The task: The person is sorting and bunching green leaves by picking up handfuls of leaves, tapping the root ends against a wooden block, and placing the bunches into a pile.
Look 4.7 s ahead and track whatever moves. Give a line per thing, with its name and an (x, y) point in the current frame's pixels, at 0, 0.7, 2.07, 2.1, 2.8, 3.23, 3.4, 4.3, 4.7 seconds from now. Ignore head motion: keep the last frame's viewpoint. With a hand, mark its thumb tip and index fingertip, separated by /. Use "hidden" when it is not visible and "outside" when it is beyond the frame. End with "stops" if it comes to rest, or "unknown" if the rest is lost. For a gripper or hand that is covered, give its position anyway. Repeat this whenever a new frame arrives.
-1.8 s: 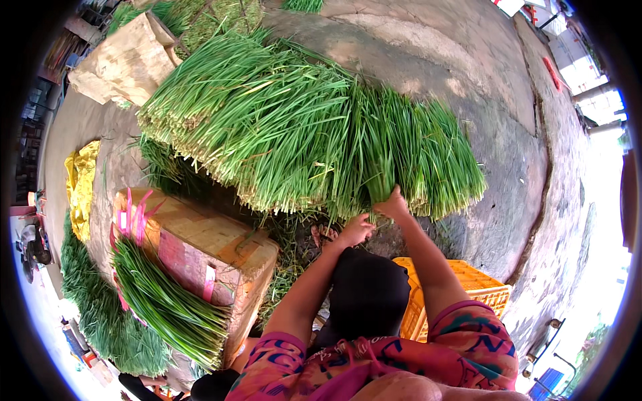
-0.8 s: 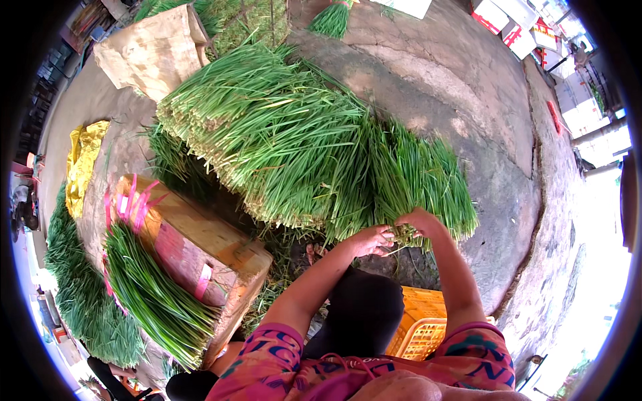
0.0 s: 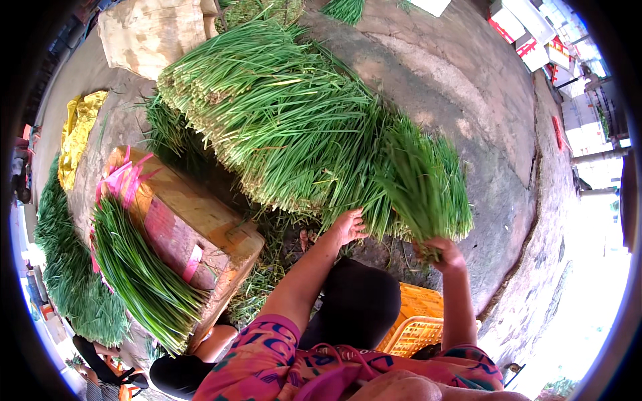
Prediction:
bunch of long green leaves: (417, 195) (190, 203) (115, 232) (118, 225) (285, 220) (315, 199) (323, 194) (316, 203) (296, 215)
left hand: (362, 207)/(360, 215) (271, 274)/(278, 215) (180, 268)/(122, 225) (184, 266)/(126, 220) (232, 297)/(236, 288) (249, 322)/(258, 324) (269, 337)/(257, 319) (258, 316)/(248, 300) (230, 301)/(231, 295)
right hand: (427, 241)/(419, 236) (308, 255)/(285, 207) (135, 286)/(116, 245) (134, 280)/(118, 239) (311, 163)/(288, 142) (352, 136)/(329, 118) (365, 134)/(341, 116) (351, 136)/(322, 126) (326, 143)/(299, 137)

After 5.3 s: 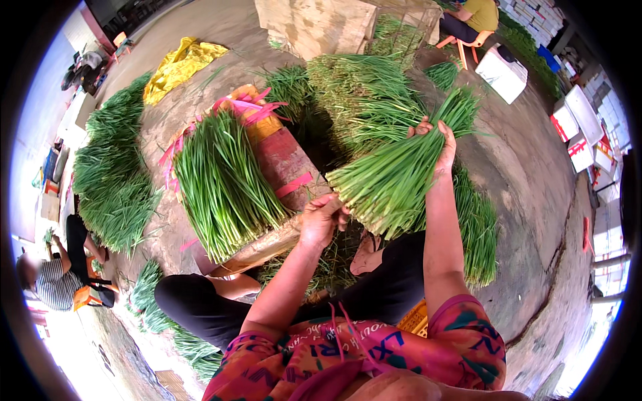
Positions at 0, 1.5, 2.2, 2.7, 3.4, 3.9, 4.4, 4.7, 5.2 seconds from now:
bunch of long green leaves: (409, 160) (409, 148) (406, 133) (403, 142) (391, 152) (408, 154) (404, 157) (411, 156) (400, 153)
left hand: (340, 199)/(344, 202) (322, 238)/(323, 235) (375, 191)/(376, 175) (274, 203)/(268, 205) (349, 215)/(357, 216) (308, 212)/(315, 214) (341, 215)/(345, 223) (326, 270)/(327, 262) (346, 214)/(342, 222)
right hand: (442, 121)/(429, 119) (432, 120)/(429, 120) (410, 119)/(409, 118) (418, 122)/(419, 122) (426, 124)/(420, 125) (444, 123)/(434, 119) (439, 122)/(428, 117) (445, 124)/(435, 118) (429, 123)/(418, 117)

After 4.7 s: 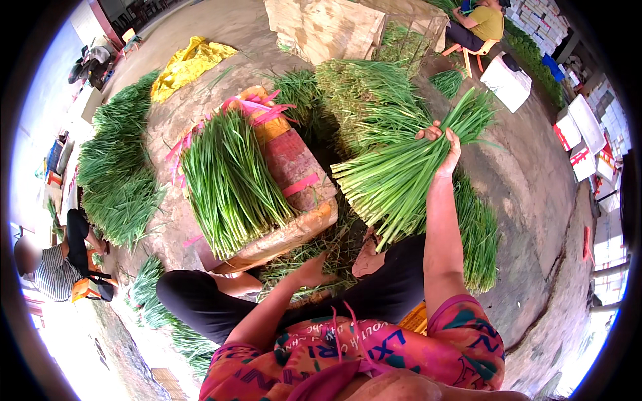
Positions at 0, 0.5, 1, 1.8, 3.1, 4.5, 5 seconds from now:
bunch of long green leaves: (416, 160) (407, 157) (414, 161) (415, 161) (414, 163) (410, 169) (401, 174)
left hand: (330, 270)/(331, 262) (352, 215)/(348, 222) (347, 208)/(350, 212) (344, 213)/(345, 212) (349, 223)/(350, 213) (316, 276)/(319, 262) (332, 219)/(332, 217)
right hand: (450, 130)/(440, 124) (435, 128)/(424, 122) (445, 131)/(434, 123) (445, 132)/(434, 123) (440, 136)/(427, 127) (443, 130)/(430, 123) (428, 130)/(412, 126)

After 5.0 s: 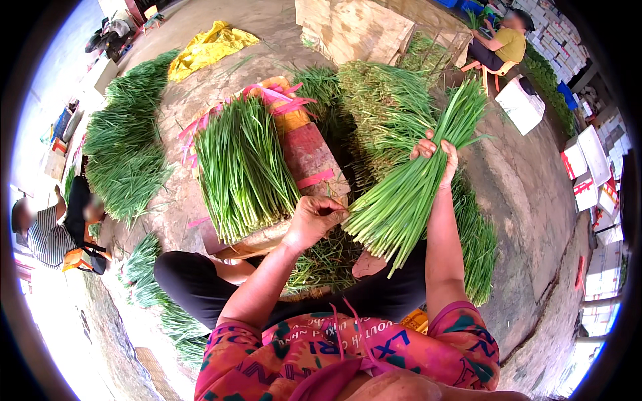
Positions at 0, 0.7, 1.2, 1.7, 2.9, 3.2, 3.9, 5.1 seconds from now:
bunch of long green leaves: (416, 178) (415, 177) (405, 154) (408, 156) (414, 157) (407, 157) (415, 156) (414, 151)
left hand: (346, 214)/(346, 213) (312, 203)/(316, 196) (344, 207)/(342, 195) (371, 178)/(370, 176) (351, 209)/(352, 197) (367, 188)/(369, 182) (362, 233)/(370, 231) (401, 164)/(399, 178)

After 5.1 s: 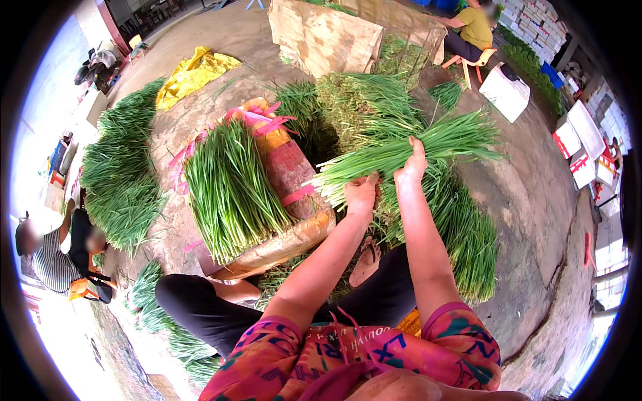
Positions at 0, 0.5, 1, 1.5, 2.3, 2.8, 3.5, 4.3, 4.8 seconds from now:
bunch of long green leaves: (393, 155) (396, 160) (390, 170) (394, 163) (403, 161) (410, 172) (410, 170) (403, 172) (401, 171)
left hand: (378, 170)/(378, 184) (377, 260)/(382, 247) (360, 207)/(363, 192) (341, 204)/(344, 202) (347, 198)/(344, 204) (336, 208)/(342, 207) (333, 235)/(340, 243) (348, 235)/(348, 229) (358, 208)/(358, 207)
right hand: (415, 137)/(413, 137) (430, 140)/(424, 137) (422, 140)/(413, 139) (430, 141)/(423, 139) (441, 137)/(430, 134) (453, 141)/(441, 137) (450, 143)/(441, 142) (441, 140)/(436, 145) (440, 140)/(430, 141)

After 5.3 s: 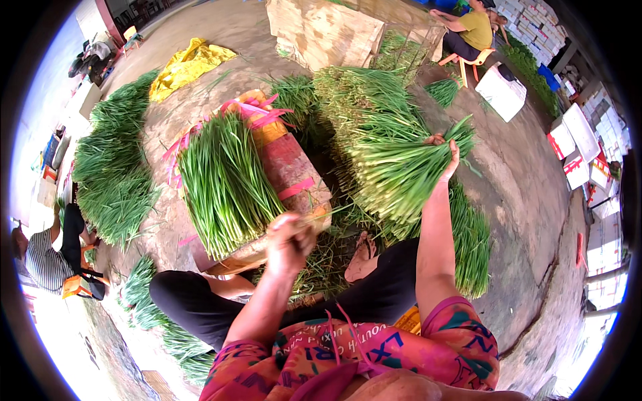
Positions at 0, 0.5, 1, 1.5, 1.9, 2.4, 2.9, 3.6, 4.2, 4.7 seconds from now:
bunch of long green leaves: (411, 166) (405, 173) (402, 177) (403, 174) (406, 174) (401, 170) (399, 168) (398, 166) (409, 149) (366, 154)
left hand: (299, 221)/(297, 231) (327, 233)/(332, 224) (343, 221)/(346, 221) (364, 230)/(368, 211) (340, 196)/(347, 190) (343, 185)/(347, 189) (337, 193)/(337, 196) (346, 241)/(343, 217) (356, 207)/(351, 182) (343, 237)/(309, 191)
right hand: (453, 140)/(442, 138) (443, 136)/(430, 131) (436, 135)/(422, 131) (438, 135)/(426, 132) (445, 138)/(434, 138) (437, 135)/(426, 136) (437, 136)/(430, 139) (433, 133)/(427, 138) (441, 145)/(433, 136) (365, 126)/(359, 132)

